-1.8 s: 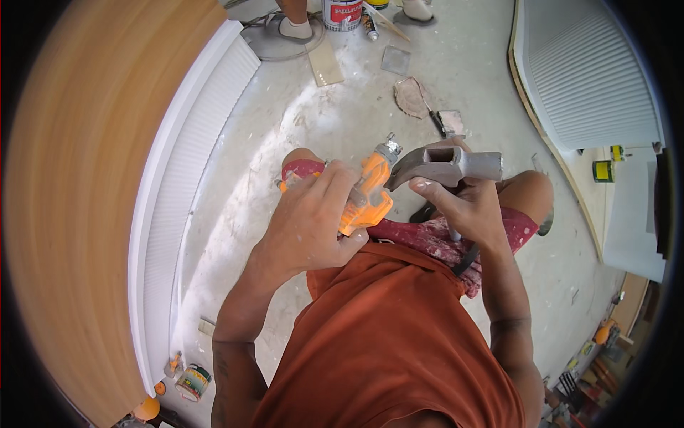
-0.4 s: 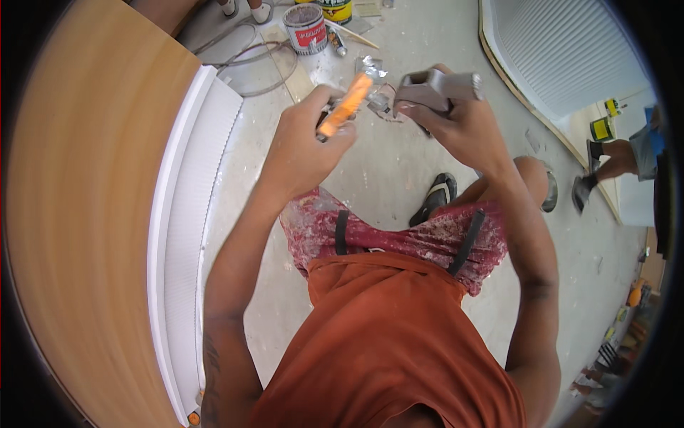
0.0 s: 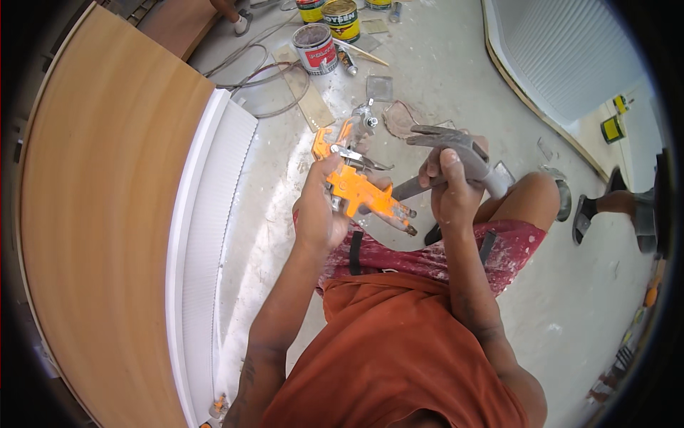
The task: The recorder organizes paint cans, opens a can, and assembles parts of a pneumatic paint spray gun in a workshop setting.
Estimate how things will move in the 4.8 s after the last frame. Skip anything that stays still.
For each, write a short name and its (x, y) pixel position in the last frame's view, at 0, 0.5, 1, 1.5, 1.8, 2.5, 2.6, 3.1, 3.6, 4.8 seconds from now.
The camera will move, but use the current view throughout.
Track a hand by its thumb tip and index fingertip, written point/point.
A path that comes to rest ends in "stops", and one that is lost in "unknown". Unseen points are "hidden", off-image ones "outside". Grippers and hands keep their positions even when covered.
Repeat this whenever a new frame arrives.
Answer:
orange paint spray gun: (356, 184) (372, 195) (377, 213) (383, 228) (384, 233) (384, 240) (384, 242) (383, 262) (365, 287) (363, 272)
claw hammer with blue grip: (449, 166) (438, 185) (438, 198) (443, 222) (444, 227) (442, 235) (442, 236) (439, 256) (412, 302) (412, 293)
left hand: (332, 156)/(358, 153) (352, 177)/(375, 162) (367, 210)/(380, 192) (374, 229)/(383, 216) (377, 236)/(387, 217) (378, 243)/(385, 225) (380, 243)/(384, 223) (381, 270)/(385, 249) (360, 279)/(368, 265) (368, 267)/(357, 239)
right hand: (445, 150)/(453, 148) (402, 179)/(429, 156) (405, 192)/(429, 169) (403, 219)/(418, 195) (403, 224)/(423, 197) (406, 229)/(428, 204) (407, 230)/(429, 206) (404, 256)/(416, 232) (382, 310)/(402, 280) (376, 303)/(392, 267)

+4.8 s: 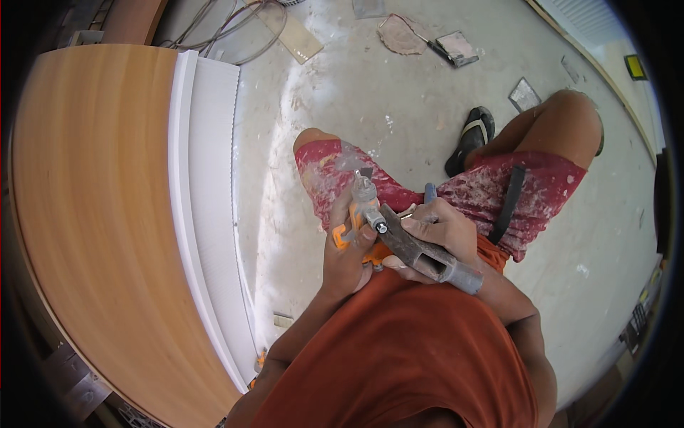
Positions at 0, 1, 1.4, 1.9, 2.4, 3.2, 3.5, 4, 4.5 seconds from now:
orange paint spray gun: (366, 230) (370, 233) (373, 234) (376, 231) (368, 226) (417, 216) (516, 223) (568, 125) (568, 112)
claw hammer with blue grip: (430, 248) (437, 252) (439, 250) (463, 224) (427, 118) (400, 89) stops
left hand: (369, 227)/(356, 185) (390, 238)/(370, 196) (390, 242)/(374, 198) (366, 213)/(370, 192) (333, 168)/(360, 160) (437, 108)/(445, 131) (564, 223)/(557, 209) (582, 139)/(581, 127) (559, 277)/(550, 260)
right hand: (383, 270)/(400, 223) (391, 260)/(401, 231) (399, 258)/(407, 233) (418, 240)/(430, 206) (390, 75)/(397, 77) (551, 95)/(548, 90) (479, 363)/(480, 359) (437, 409)/(431, 405) (534, 403)/(527, 397)

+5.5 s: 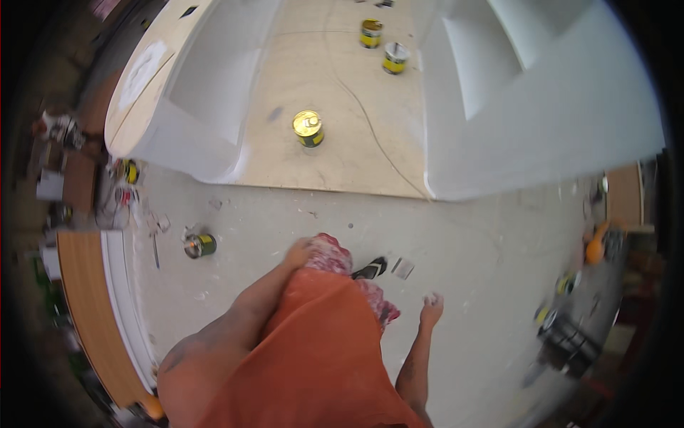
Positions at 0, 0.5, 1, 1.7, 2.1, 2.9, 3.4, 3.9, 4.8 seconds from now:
green and yellow can with gold lid: (309, 128) (309, 128) (303, 133) (213, 253) (194, 281) (205, 280) stops
left hand: (314, 247)/(314, 241) (276, 283)/(282, 282) (296, 301)/(305, 300) (210, 276)/(213, 275) (189, 299)/(194, 296) (193, 290)/(201, 290) (193, 291)/(201, 292) stops
right hand: (425, 298)/(432, 294) (312, 136)/(302, 127) (298, 134)/(295, 136) (191, 259)/(187, 259) (171, 291)/(167, 286) (183, 277)/(182, 270) (184, 275)/(185, 268) (184, 273)/(187, 268) (187, 284)/(186, 276)

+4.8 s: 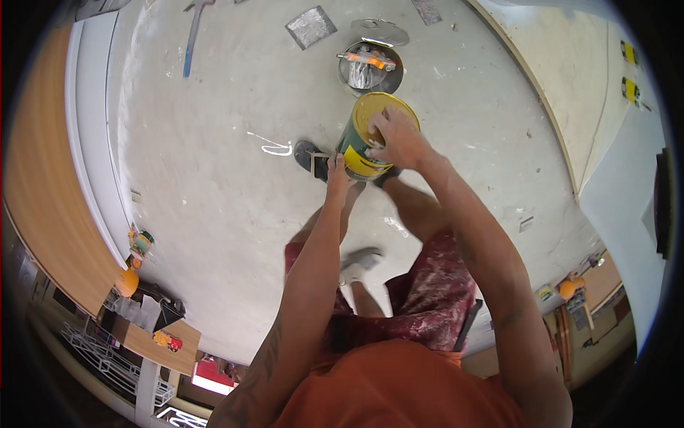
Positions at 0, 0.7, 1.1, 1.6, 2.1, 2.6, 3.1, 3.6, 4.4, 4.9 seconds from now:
orange paint spray gun: (369, 60) (369, 60) (405, 57) (412, 90) (422, 87) (424, 85) (424, 76) (431, 75) (411, 75) (406, 71)
green and yellow can with gold lid: (376, 136) (440, 106) (462, 107) (474, 110) stops
left hand: (339, 155)/(340, 153) (359, 80)/(367, 71) (387, 52)/(391, 46) (397, 117)/(406, 95) (379, 81)/(384, 83) (376, 93)/(375, 90) (379, 72)/(385, 79) (386, 64)/(388, 68) stops
right hand: (373, 152)/(378, 130) (437, 129)/(437, 123) (455, 120)/(466, 105) (410, 93)/(391, 91) (425, 100)/(416, 110) (431, 98)/(429, 103) (431, 89)/(427, 95) (439, 89)/(432, 99) (416, 84)/(417, 84) (427, 81)/(426, 73)

